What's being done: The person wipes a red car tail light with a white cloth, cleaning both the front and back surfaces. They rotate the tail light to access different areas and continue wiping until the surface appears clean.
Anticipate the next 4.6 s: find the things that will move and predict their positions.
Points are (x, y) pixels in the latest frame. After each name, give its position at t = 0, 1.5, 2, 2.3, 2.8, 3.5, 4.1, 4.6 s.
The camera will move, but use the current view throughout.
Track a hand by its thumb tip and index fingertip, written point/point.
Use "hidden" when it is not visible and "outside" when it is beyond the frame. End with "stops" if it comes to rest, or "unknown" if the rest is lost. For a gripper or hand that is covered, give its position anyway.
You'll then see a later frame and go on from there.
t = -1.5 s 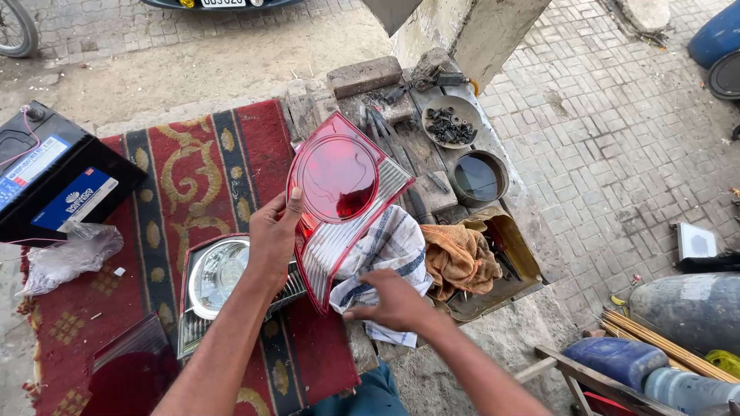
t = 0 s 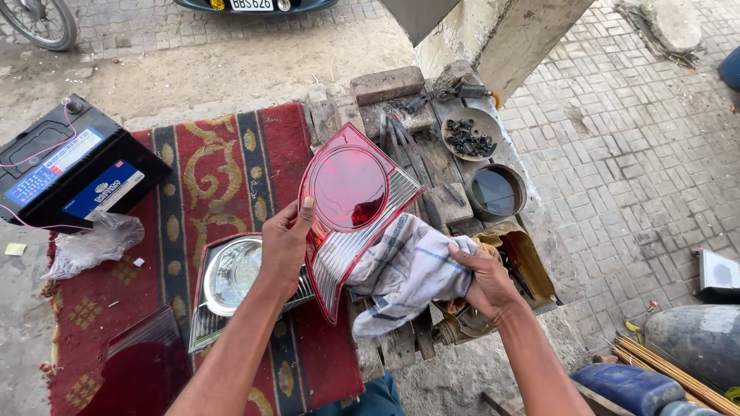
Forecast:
red tail light lens: (350, 210) (364, 221) (375, 211) (376, 202) (366, 217) (366, 223) (365, 212) (353, 196)
white cloth with blue stripes: (405, 272) (405, 229) (426, 228) (421, 231) (411, 220) (418, 221) (408, 242) (443, 232)
left hand: (308, 201)/(313, 195) (367, 210)/(369, 209) (352, 195)/(357, 192) (348, 185)/(352, 186) (360, 203)/(362, 198) (367, 209)/(371, 204) (349, 195)/(350, 187) (317, 183)/(320, 177)
right hand: (450, 250)/(445, 251) (368, 216)/(389, 194) (391, 218)/(421, 206) (387, 232)/(414, 217) (388, 190)/(415, 164) (378, 191)/(402, 160) (415, 213)/(427, 195) (486, 205)/(486, 196)

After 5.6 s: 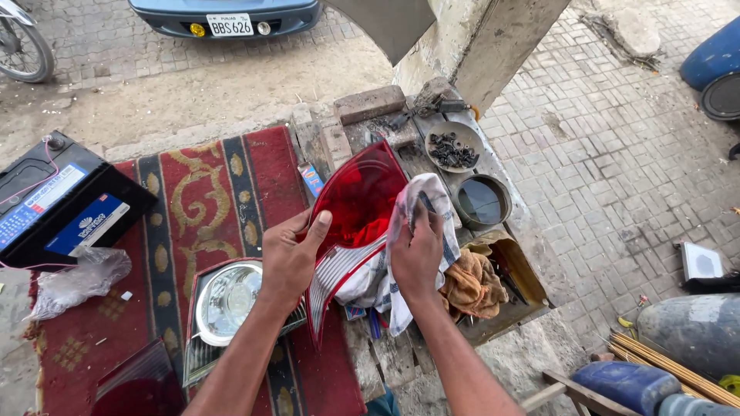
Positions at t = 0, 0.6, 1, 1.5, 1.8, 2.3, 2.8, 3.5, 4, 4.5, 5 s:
red tail light lens: (354, 225) (363, 213) (375, 193) (386, 206) (395, 195) (400, 193) (378, 201) (376, 195) (389, 194) (393, 196) (380, 185)
white cloth with blue stripes: (407, 248) (421, 252) (382, 268) (425, 244) (399, 249) (391, 254) (431, 254) (385, 273) (411, 250) (410, 255) (399, 257)
left hand: (334, 210)/(334, 200) (333, 200)/(332, 192) (331, 191)/(340, 186) (349, 192)/(357, 190) (344, 189)/(352, 191) (345, 193)/(355, 210) (334, 190)/(341, 188) (322, 187)/(333, 186) (335, 191)/(344, 198) (337, 195)/(345, 198) (323, 182)/(337, 190)
right hand: (406, 219)/(412, 195) (391, 240)/(405, 218) (367, 303)/(355, 272) (416, 218)/(421, 186) (356, 268)/(356, 231) (346, 279)/(337, 245) (449, 227)/(434, 226) (394, 265)/(376, 263) (378, 252)/(376, 232) (371, 256)/(376, 226) (366, 290)/(360, 283)

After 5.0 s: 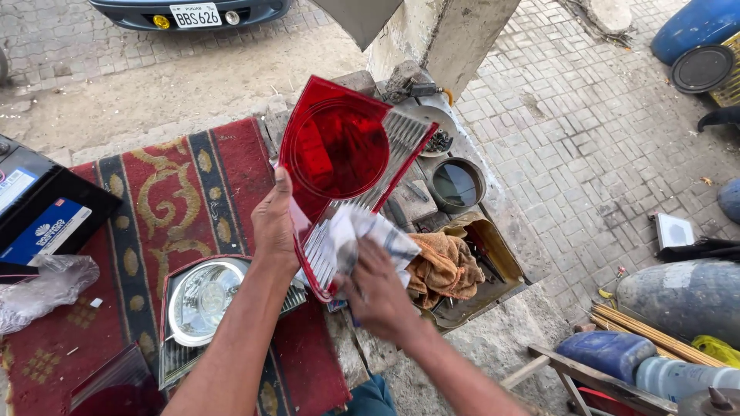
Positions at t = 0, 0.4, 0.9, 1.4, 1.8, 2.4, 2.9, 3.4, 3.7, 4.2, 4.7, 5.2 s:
red tail light lens: (345, 171) (351, 170) (342, 172) (340, 226) (344, 228) (358, 222) (362, 223) (298, 210) (302, 215) (338, 209) (343, 207) (289, 182)
white cloth with blue stripes: (368, 243) (359, 265) (383, 277) (385, 291) (385, 291) (385, 291) (385, 291) (383, 265) (399, 279) (404, 286) (414, 287) (402, 275)
left hand: (284, 170)/(302, 179) (292, 162)/(281, 202) (278, 158)/(301, 171) (277, 192)/(294, 215) (273, 201)/(303, 215) (286, 180)/(314, 191) (296, 201)/(320, 208) (233, 188)/(261, 203) (238, 204)/(263, 213) (280, 191)/(300, 197) (281, 192)/(304, 195) (223, 167)/(252, 174)
right hand: (335, 277)/(332, 272) (337, 300)/(329, 283) (411, 261)/(405, 248) (462, 192)/(429, 184) (451, 173)/(424, 162) (457, 171)/(429, 166) (460, 175)/(435, 179) (442, 223)/(438, 222) (474, 248)/(496, 227) (454, 263)/(456, 256) (468, 253)/(459, 234) (321, 264)/(328, 254)

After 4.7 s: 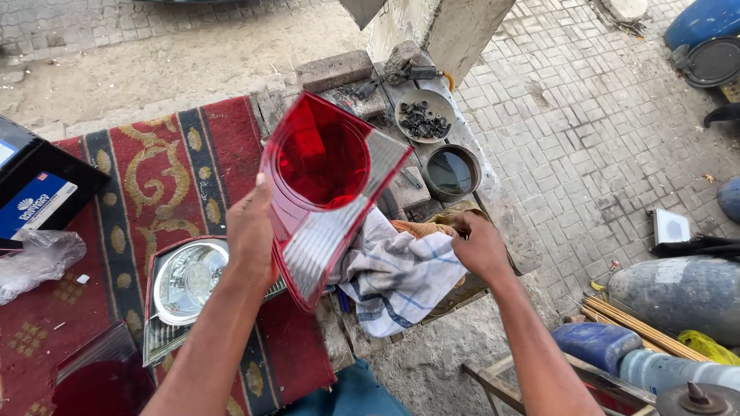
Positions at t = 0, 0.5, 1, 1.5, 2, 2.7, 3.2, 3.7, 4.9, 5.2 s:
red tail light lens: (327, 192) (271, 165) (246, 168) (275, 170) (301, 191) (329, 203) (319, 209) (265, 197) (276, 193) (275, 193)
white cloth with blue stripes: (399, 275) (389, 262) (353, 263) (345, 263) (348, 259) (354, 258) (372, 261) (362, 261) (364, 267) (372, 268)
left hand: (263, 175)/(287, 178) (201, 147)/(233, 155) (175, 147)/(207, 157) (203, 152)/(229, 161) (252, 174)/(269, 199) (289, 194)/(302, 211) (281, 193)/(291, 212) (214, 182)/(226, 200) (220, 173)/(240, 192) (224, 174)/(242, 195)
right hand: (457, 242)/(449, 223) (309, 249)/(317, 239) (337, 230)/(339, 225) (371, 222)/(373, 228) (377, 200)/(385, 207) (286, 240)/(290, 214) (307, 258)/(315, 223) (404, 242)/(425, 221) (400, 241)/(395, 237) (423, 270)/(430, 251)

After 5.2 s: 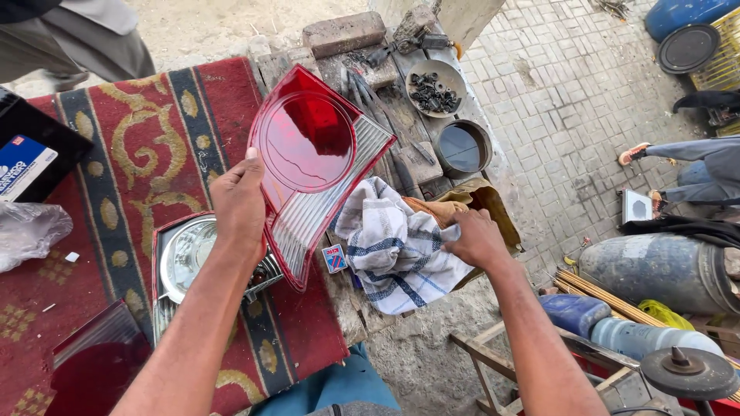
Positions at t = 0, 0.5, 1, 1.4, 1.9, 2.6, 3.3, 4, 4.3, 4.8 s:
red tail light lens: (312, 169) (312, 163) (308, 171) (305, 172) (304, 166) (264, 176) (256, 184) (268, 192) (272, 190) (276, 191)
white cloth with blue stripes: (395, 247) (392, 222) (383, 214) (382, 214) (384, 206) (375, 204) stops
left hand: (257, 146)/(278, 170) (254, 135)/(277, 171) (245, 155)/(261, 183) (248, 158)/(266, 186) (243, 156)/(262, 189) (201, 175)/(219, 205) (194, 167)/(221, 194) (212, 170)/(234, 198) stops
right hand: (441, 248)/(447, 229) (444, 172)/(472, 162) (337, 255)/(359, 269) (377, 240)/(381, 249) (338, 259)/(321, 245) (341, 256)/(335, 255) (348, 250)/(337, 252) (363, 244)/(347, 248) (355, 236)/(360, 244) (379, 239)/(368, 203)

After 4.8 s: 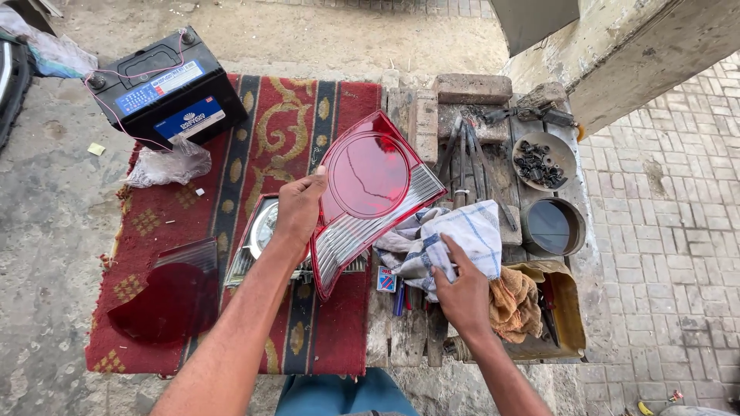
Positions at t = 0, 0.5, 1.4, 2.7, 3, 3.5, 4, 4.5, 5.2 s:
red tail light lens: (368, 196) (373, 199) (383, 172) (407, 166) (393, 163) (406, 182) (406, 188) (416, 189) (420, 192)
white cloth with blue stripes: (449, 240) (447, 242) (443, 233) (421, 245) (424, 242) (423, 235) (422, 236) (421, 242) (434, 240)
left hand: (327, 165)/(335, 193) (331, 170)/(341, 193) (327, 155)/(349, 165) (354, 150)/(377, 158) (341, 144)/(362, 149) (358, 162)/(378, 167) (354, 170)/(374, 175) (365, 167)/(387, 172) (373, 172)/(392, 180)
right hand: (437, 274)/(439, 238) (443, 266)/(443, 258) (423, 257)/(425, 234) (388, 298)/(368, 276) (453, 249)/(451, 241) (370, 245)/(364, 225) (373, 251)/(368, 221) (381, 257)/(370, 232) (391, 247)/(392, 218)

